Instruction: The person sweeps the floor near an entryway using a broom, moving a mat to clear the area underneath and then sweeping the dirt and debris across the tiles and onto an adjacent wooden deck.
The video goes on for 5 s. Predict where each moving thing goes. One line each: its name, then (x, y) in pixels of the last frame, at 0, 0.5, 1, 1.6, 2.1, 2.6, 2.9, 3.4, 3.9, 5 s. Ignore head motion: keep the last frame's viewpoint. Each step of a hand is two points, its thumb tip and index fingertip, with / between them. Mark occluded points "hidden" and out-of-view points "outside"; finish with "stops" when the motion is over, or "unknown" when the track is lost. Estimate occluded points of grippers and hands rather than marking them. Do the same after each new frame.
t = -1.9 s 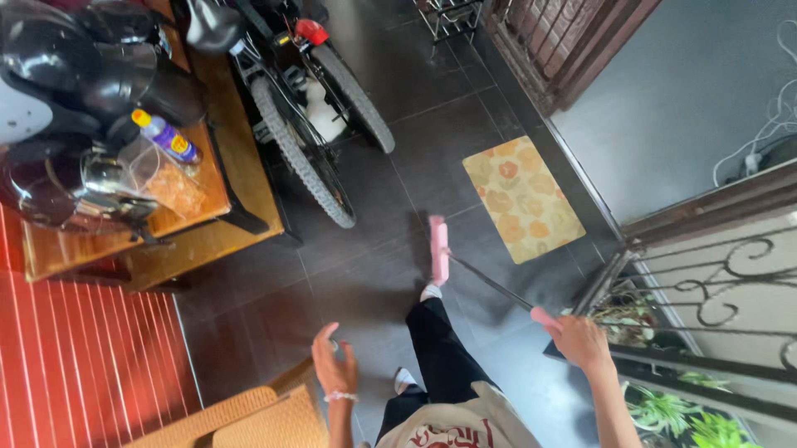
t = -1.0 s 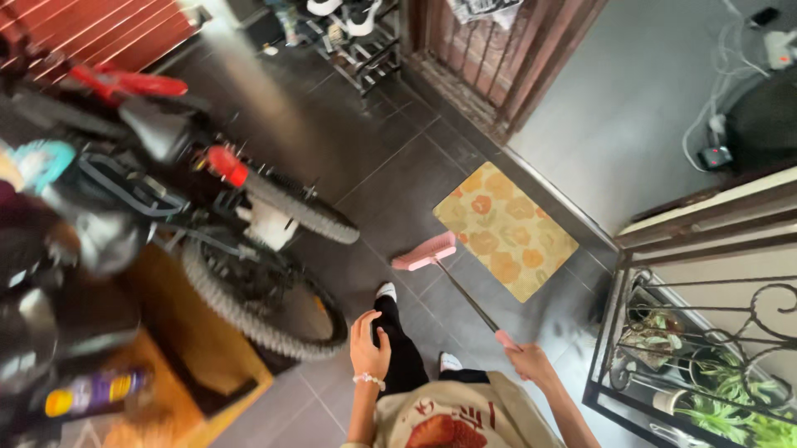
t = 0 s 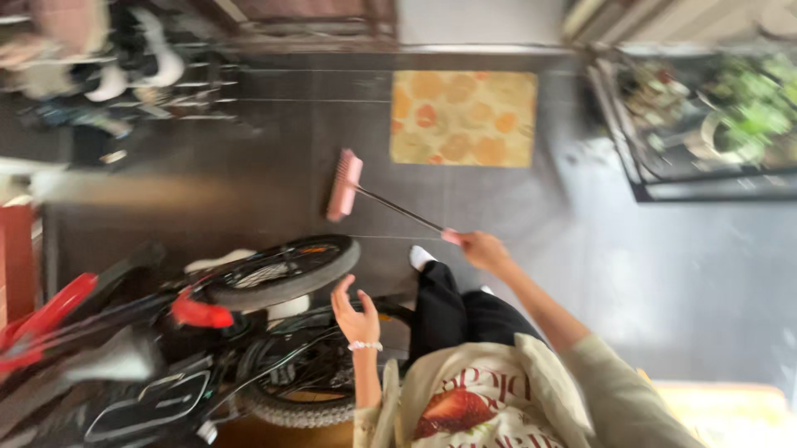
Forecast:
pink broom: (396, 208) (620, 315) (644, 294) (597, 259) (586, 257) (578, 258) (584, 263) (621, 304) (645, 319) (626, 324)
left hand: (360, 292)/(350, 277) (449, 253)/(450, 237) (392, 224)/(393, 206) (340, 198)/(340, 183) (336, 200)/(338, 186) (326, 230)/(327, 217) (345, 215)/(348, 201) (420, 243)/(426, 232) (525, 325)/(533, 316) (470, 317)/(476, 307)
right hand: (463, 240)/(451, 234) (642, 356)/(633, 353) (664, 312)/(677, 323) (613, 283)/(626, 296) (596, 282)/(603, 292) (588, 279)/(596, 291) (591, 295)/(599, 302) (647, 360)/(655, 373) (691, 403)/(701, 395) (660, 412)/(657, 412)

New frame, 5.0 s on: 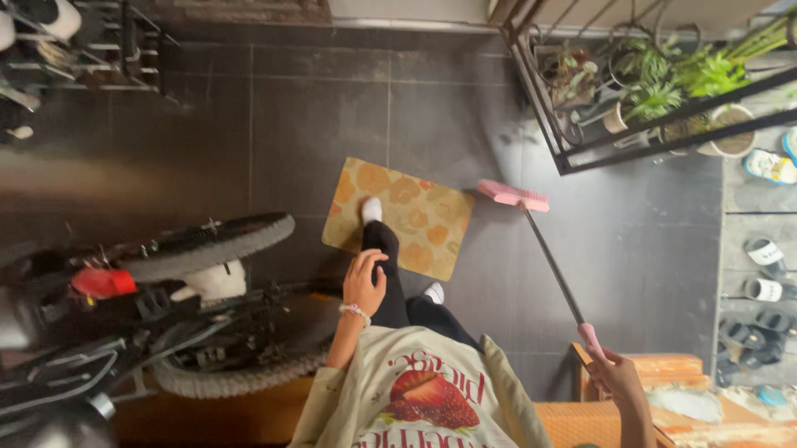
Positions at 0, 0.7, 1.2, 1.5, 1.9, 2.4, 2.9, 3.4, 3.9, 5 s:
pink broom: (553, 264) (304, 87) (472, 165) (515, 186) (497, 142) (385, 92) (526, 173) (470, 168) (299, 120) (438, 100)
left hand: (379, 268)/(383, 257) (262, 170)/(263, 158) (293, 126)/(296, 114) (332, 119)/(337, 107) (315, 124)/(318, 110) (289, 168)/(290, 154) (348, 143)/(345, 122) (284, 200)/(275, 182) (237, 214)/(222, 197) outside
right hand: (586, 344)/(586, 345) (373, 137)/(373, 138) (546, 226)/(549, 222) (570, 237)/(562, 228) (546, 178)/(533, 166) (463, 124)/(448, 113) (619, 214)/(584, 198) (536, 168)/(512, 174) (364, 95)/(352, 93) (464, 172)/(466, 195)

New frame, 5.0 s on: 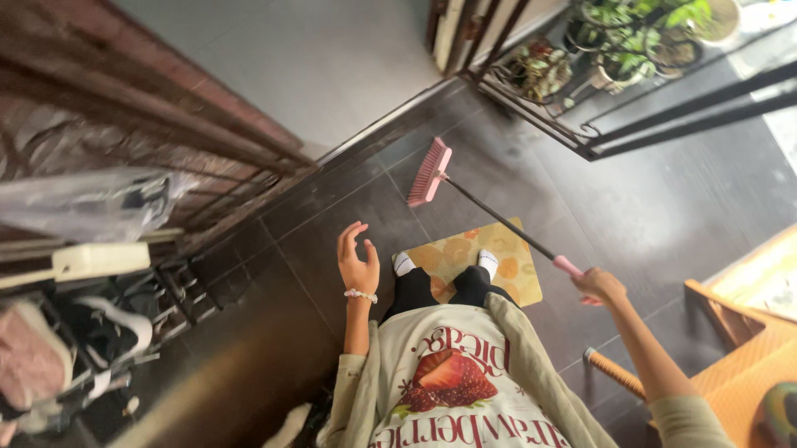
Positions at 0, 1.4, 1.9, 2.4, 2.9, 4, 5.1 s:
pink broom: (494, 215) (519, 223) (479, 225) (308, 260) (439, 215) (465, 193) (413, 258)
left hand: (367, 240)/(364, 226) (363, 228)/(364, 215) (328, 261)/(327, 249) (292, 328)/(285, 317) (305, 290)/(301, 279) (333, 272)/(333, 260) (341, 284)/(340, 273)
right hand: (565, 269)/(576, 283) (570, 284)/(579, 279) (567, 287)/(568, 276) (372, 249)/(372, 241) (511, 248)/(523, 251) (505, 259)/(509, 249) (479, 285)/(488, 287)

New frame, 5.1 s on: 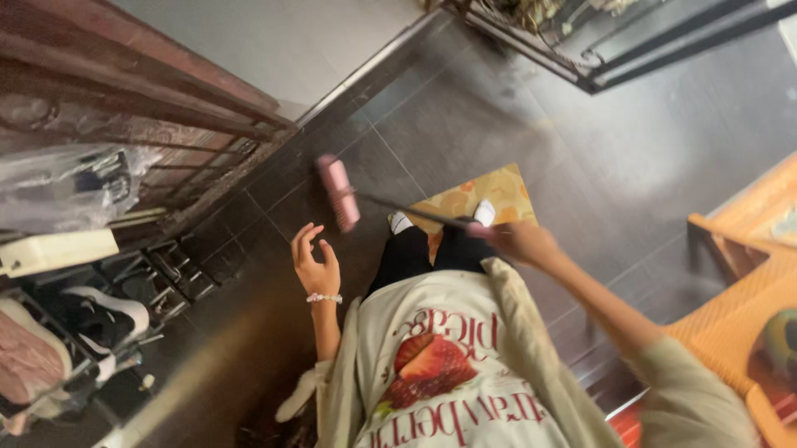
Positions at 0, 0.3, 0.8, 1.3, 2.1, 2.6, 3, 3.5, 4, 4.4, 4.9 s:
pink broom: (406, 209) (351, 220) (619, 187) (579, 187) (309, 225) (419, 144) (421, 139) (451, 136) (437, 98) (499, 128) (568, 163)
left hand: (322, 242)/(320, 229) (313, 261)/(310, 250) (357, 244)/(358, 233) (332, 267)/(330, 255) (272, 289)/(268, 278) (314, 211)/(314, 199) (300, 205)/(301, 193) (300, 217)/(303, 206) (305, 237)/(307, 228) (362, 195)/(341, 169) (433, 154)/(418, 126)
right hand: (481, 236)/(492, 238) (422, 224)/(434, 219) (694, 232)/(718, 237) (612, 210)/(609, 214) (364, 221)/(393, 226) (494, 187)/(493, 194) (500, 188)/(498, 196) (512, 210)/(512, 205) (463, 168)/(468, 156) (553, 182)/(555, 183) (615, 238)/(621, 231)

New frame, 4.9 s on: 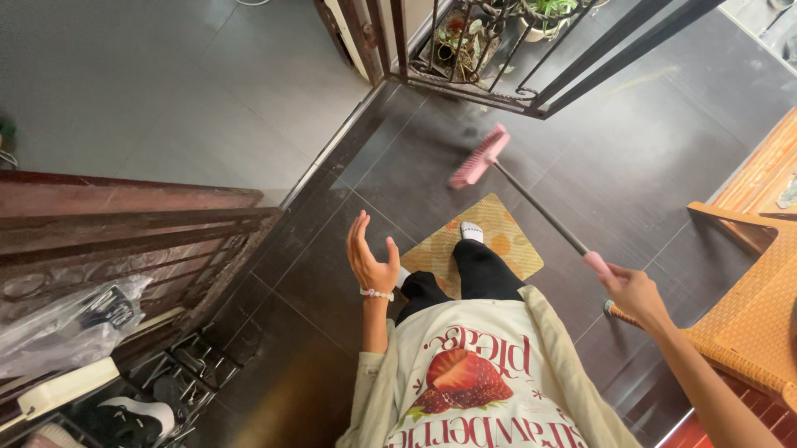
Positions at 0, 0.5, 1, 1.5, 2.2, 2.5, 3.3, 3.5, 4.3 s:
pink broom: (538, 207) (442, 140) (482, 150) (614, 216) (428, 256) (412, 268) (469, 190) (498, 196) (434, 183)
left hand: (387, 237)/(366, 217) (342, 288)/(318, 279) (377, 274)/(360, 262) (458, 232)/(448, 216) (427, 360)/(407, 356) (439, 392)/(419, 390) (433, 314)/(415, 307) (436, 308)/(418, 300) (363, 349)/(344, 342)
right hand: (600, 275)/(607, 265) (479, 183)/(492, 176) (530, 196)/(536, 198) (692, 297)/(691, 289) (502, 252)/(499, 245) (464, 266)/(474, 271) (530, 213)/(525, 224) (552, 228)/(551, 238) (460, 228)/(458, 243)

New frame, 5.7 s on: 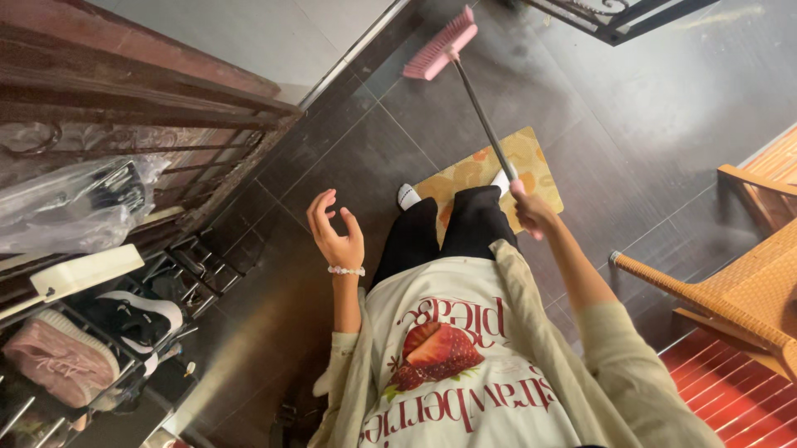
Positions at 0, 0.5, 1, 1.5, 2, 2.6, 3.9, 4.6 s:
pink broom: (482, 117) (473, 126) (446, 107) (485, 143) (438, 113) (492, 178) (602, 193) (533, 236)
left hand: (342, 209)/(332, 191) (320, 228)/(310, 211) (322, 230)/(312, 213) (337, 218)/(329, 200) (331, 248)/(320, 233) (404, 336)/(386, 329) (631, 291)/(622, 284) (557, 313)/(546, 308)
right hand: (513, 178)/(523, 208) (510, 194)/(514, 215) (463, 173)/(475, 193) (500, 210)/(499, 231) (450, 159)/(458, 192) (498, 202)/(513, 212) (684, 148)/(664, 143) (519, 216)/(521, 215)

